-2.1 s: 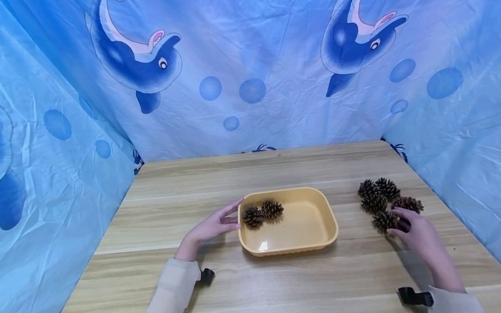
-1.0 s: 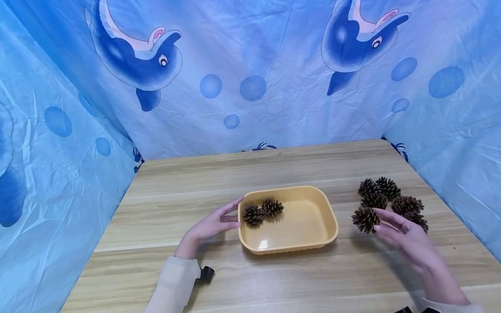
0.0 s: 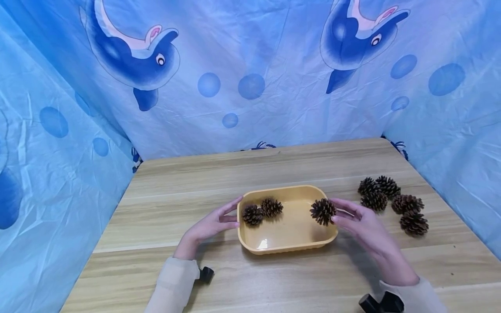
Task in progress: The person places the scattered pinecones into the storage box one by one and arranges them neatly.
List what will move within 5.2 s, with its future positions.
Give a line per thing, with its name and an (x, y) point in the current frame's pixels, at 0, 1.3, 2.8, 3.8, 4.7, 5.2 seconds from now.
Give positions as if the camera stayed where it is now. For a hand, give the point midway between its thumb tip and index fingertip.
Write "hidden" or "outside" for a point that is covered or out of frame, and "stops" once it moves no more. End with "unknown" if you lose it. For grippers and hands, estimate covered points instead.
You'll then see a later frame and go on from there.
brown pinecone: (323, 211) (293, 204) stops
right hand: (329, 211) (295, 201) (294, 200) (361, 192) (432, 217) (421, 220)

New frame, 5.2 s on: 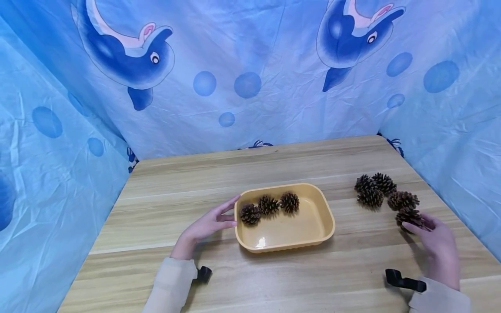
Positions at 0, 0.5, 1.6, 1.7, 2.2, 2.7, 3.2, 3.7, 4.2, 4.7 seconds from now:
brown pinecone: (409, 219) (408, 220) (410, 216) (410, 216) (408, 215) (406, 216) (405, 215) (402, 209) (388, 201) (359, 194)
right hand: (416, 217) (415, 218) (417, 213) (415, 213) (412, 213) (409, 212) (408, 212) (409, 211) (389, 204) (364, 194)

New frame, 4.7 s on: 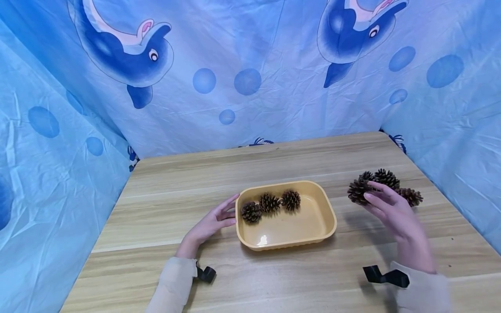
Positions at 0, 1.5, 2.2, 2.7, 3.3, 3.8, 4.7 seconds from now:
brown pinecone: (361, 192) (317, 192) (313, 192) (313, 192) (313, 193) (312, 194) (309, 199)
right hand: (366, 192) (318, 189) (313, 190) (312, 191) stops

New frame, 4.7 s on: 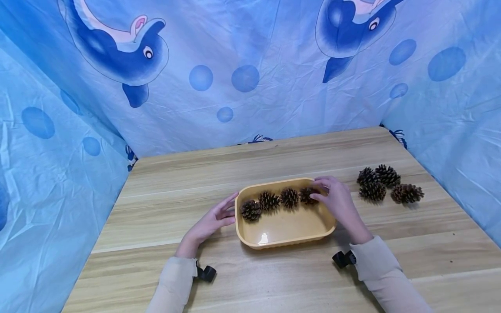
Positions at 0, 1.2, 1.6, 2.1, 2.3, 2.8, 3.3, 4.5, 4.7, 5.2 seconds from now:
right hand: (309, 191) (315, 189) (327, 188) (349, 184) (359, 181) (376, 183) (376, 187) (377, 191) stops

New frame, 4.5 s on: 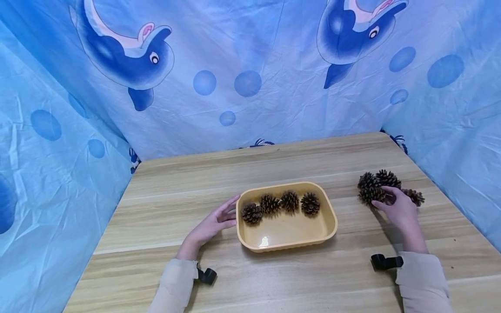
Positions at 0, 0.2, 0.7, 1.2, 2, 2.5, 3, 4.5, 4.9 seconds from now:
brown pinecone: (373, 195) (373, 195) (373, 196) (371, 193) (354, 187) (332, 191) (319, 196) (286, 213) (278, 220)
right hand: (377, 195) (377, 195) (376, 196) (375, 193) (358, 185) (336, 190) (322, 195) (287, 214) (277, 219)

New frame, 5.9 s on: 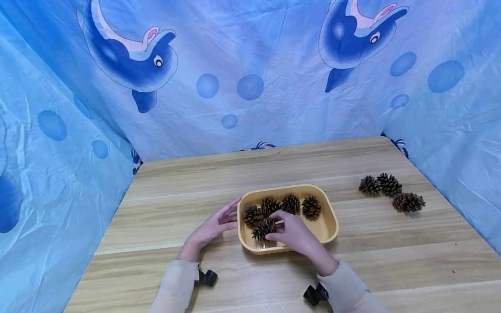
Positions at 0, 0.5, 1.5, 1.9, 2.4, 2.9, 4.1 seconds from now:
right hand: (263, 230) (258, 235) (260, 233) (265, 229) (275, 223) (290, 216) (325, 206)

